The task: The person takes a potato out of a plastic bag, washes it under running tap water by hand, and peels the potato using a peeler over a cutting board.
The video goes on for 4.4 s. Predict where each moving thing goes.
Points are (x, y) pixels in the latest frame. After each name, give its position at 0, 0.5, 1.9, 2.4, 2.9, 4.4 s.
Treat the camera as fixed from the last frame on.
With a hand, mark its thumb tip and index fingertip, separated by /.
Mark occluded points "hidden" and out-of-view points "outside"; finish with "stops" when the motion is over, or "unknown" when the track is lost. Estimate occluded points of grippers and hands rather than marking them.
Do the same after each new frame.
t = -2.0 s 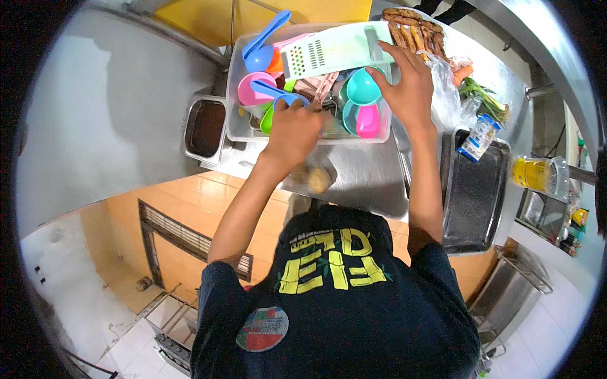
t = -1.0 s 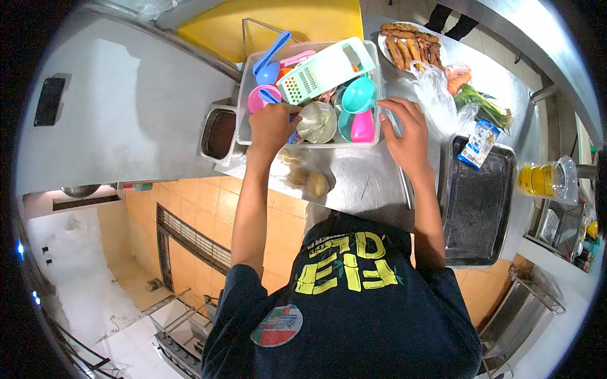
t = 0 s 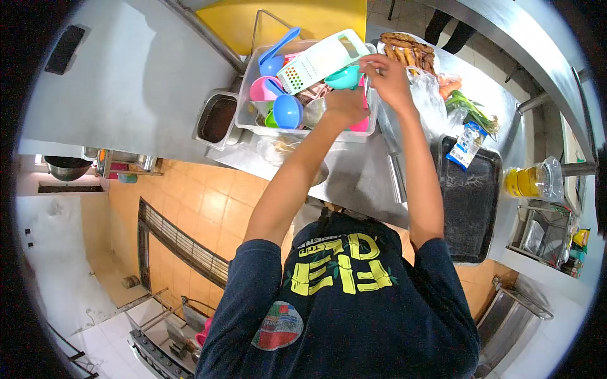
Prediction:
teal plastic ladle: (343, 77) (323, 68) (332, 72) (332, 78) (317, 92) (317, 92)
pink plastic scoop: (360, 119) (337, 96) (281, 83) stops
left hand: (367, 112)/(360, 92) (336, 107)/(339, 87) (287, 95)/(276, 73) (265, 108)/(259, 97) (279, 131)/(279, 124) (272, 148)/(272, 146)
right hand: (363, 66)/(362, 61) (413, 101)/(409, 96) (350, 101)/(345, 94) (348, 101)/(348, 104) (354, 103)/(351, 105) (384, 152)/(386, 134)

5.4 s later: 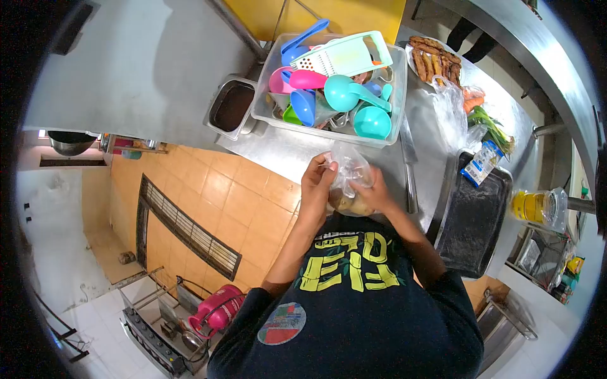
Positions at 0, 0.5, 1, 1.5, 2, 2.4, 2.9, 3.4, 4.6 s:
yellow-brown potato: (360, 205) (363, 203) (344, 194) (347, 189) (350, 183) (351, 185) (349, 183) hidden (388, 174)
clear plastic bag of potatoes: (349, 182) (360, 177) (347, 175) (342, 177) (342, 172) (342, 173) (340, 169) (336, 186) (357, 178)
left hand: (333, 163)/(331, 154) (354, 180)/(350, 161) (333, 169)/(332, 158) (341, 171)/(332, 155) (313, 158)/(312, 154) (321, 153)/(317, 151) (286, 150)/(286, 147) (316, 171)/(321, 169) (356, 221)/(359, 161)
right hand: (347, 185)/(351, 164) (361, 173)/(363, 160) (357, 169)/(355, 150) (354, 174)/(352, 162) (369, 170)/(370, 164) (367, 168)/(370, 164) (386, 166)/(385, 165) (341, 191)/(333, 188) (401, 183)/(387, 154)

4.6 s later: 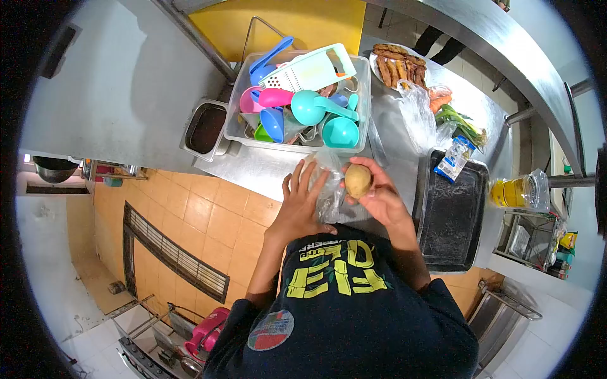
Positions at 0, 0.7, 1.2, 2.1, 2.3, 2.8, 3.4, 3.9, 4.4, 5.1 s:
yellow-brown potato: (358, 180) (423, 199) (420, 200) (319, 186) (317, 186) (325, 193) (354, 198) (306, 184) (293, 187) (271, 207)
clear plastic bag of potatoes: (329, 188) (368, 157) (389, 161) stops
large steel knife: (377, 150) (377, 150) (377, 150) (377, 150) (388, 179) (392, 177) (415, 225) (415, 219) (315, 195) (265, 191)
left hand: (333, 229)/(328, 170) (355, 174)/(365, 158) (385, 175)/(383, 149) (307, 169)/(321, 172) (305, 170)/(318, 173) (323, 176)/(330, 178) (363, 186)/(371, 181) (303, 172)/(310, 169) (287, 175)/(293, 174) (279, 196)/(277, 193)
right hand: (369, 186)/(353, 160) (441, 182)/(424, 195) (439, 183)/(420, 187) (399, 212)/(404, 205) (383, 200)/(396, 190) (385, 209)/(397, 208) (425, 260)/(423, 265) (444, 276)/(445, 274) (360, 232)/(362, 230) (345, 231)/(349, 233)

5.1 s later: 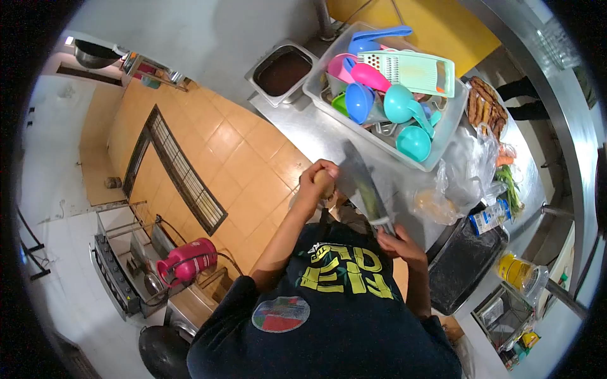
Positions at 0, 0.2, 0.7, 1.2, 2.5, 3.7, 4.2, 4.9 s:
yellow-brown potato: (323, 182) (286, 165) (177, 177) (154, 193) (120, 131) (132, 76) (146, 52) (155, 31)
large steel knife: (368, 190) (390, 200) (198, 171) (152, 164) (138, 89) (150, 51) (167, 18) outside
left hand: (337, 175)/(335, 170) (268, 150)/(287, 150) (163, 167)/(168, 156) (143, 183)/(146, 186) (115, 130)/(115, 128) (129, 75)/(131, 74) (142, 53)/(145, 51) (151, 33)/(155, 31)
right hand: (379, 235)/(381, 238) (390, 245)/(390, 243) (220, 207)/(230, 211) (169, 192)/(177, 198) (143, 100)/(147, 104) (151, 55)/(153, 57) (168, 20)/(170, 21) outside

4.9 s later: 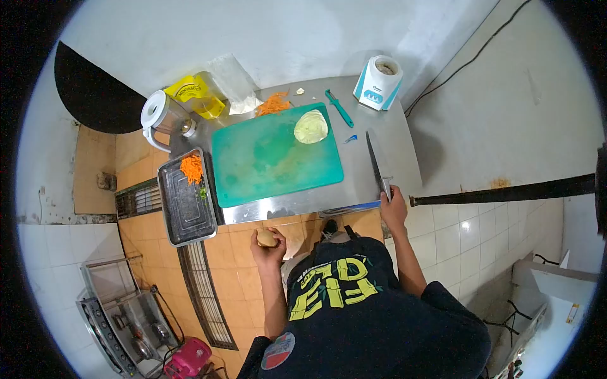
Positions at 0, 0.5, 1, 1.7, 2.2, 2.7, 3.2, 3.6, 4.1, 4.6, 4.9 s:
yellow-brown potato: (267, 238) (280, 229) (256, 237) (202, 300) (197, 299) (159, 291) (119, 242) (123, 220) (99, 195) (92, 173) (84, 141)
left hand: (254, 230)/(264, 228) (269, 219)/(278, 219) (239, 217)/(252, 224) (182, 292)/(198, 290) (169, 287)/(172, 285) (149, 290)/(153, 294) (114, 245)/(114, 240) (114, 231)/(112, 233) (86, 203)/(86, 205) (87, 183)/(87, 184) (79, 155)/(79, 157)
right hand: (385, 194)/(392, 188) (391, 191)/(396, 182) (322, 204)/(323, 191) (204, 296)/(199, 271) (192, 276)/(188, 293) (149, 273)/(155, 292) (117, 233)/(115, 236) (122, 213)/(122, 214) (98, 187)/(99, 188) (92, 166)/(92, 170) (85, 135)/(83, 142)

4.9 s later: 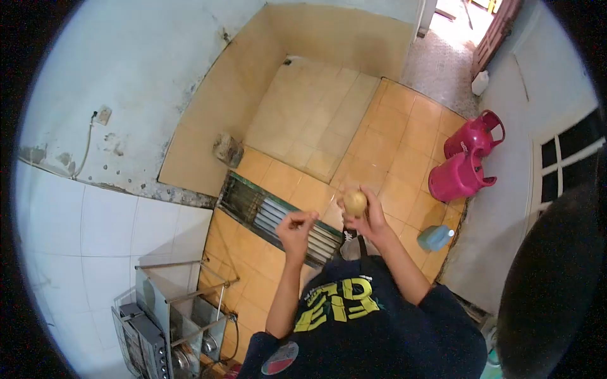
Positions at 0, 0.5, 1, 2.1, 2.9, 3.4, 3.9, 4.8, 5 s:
yellow-brown potato: (355, 202) (285, 105) (243, 69) (234, 47) stops
small metal tap handle: (226, 35) (226, 35) (226, 35) (226, 35) (228, 38) (232, 41) (231, 41) (236, 45) (236, 45)
left hand: (313, 214)/(309, 219) (252, 116)/(264, 116) (237, 68)/(242, 68) (231, 45)/(237, 44) stops
right hand: (363, 185)/(344, 193) (288, 90)/(275, 105) (243, 63)/(246, 65) (234, 34)/(234, 36) (223, 37)/(230, 36) (231, 32)/(235, 38) (225, 35)/(232, 38) (235, 31)/(240, 36) (242, 36)/(245, 42)

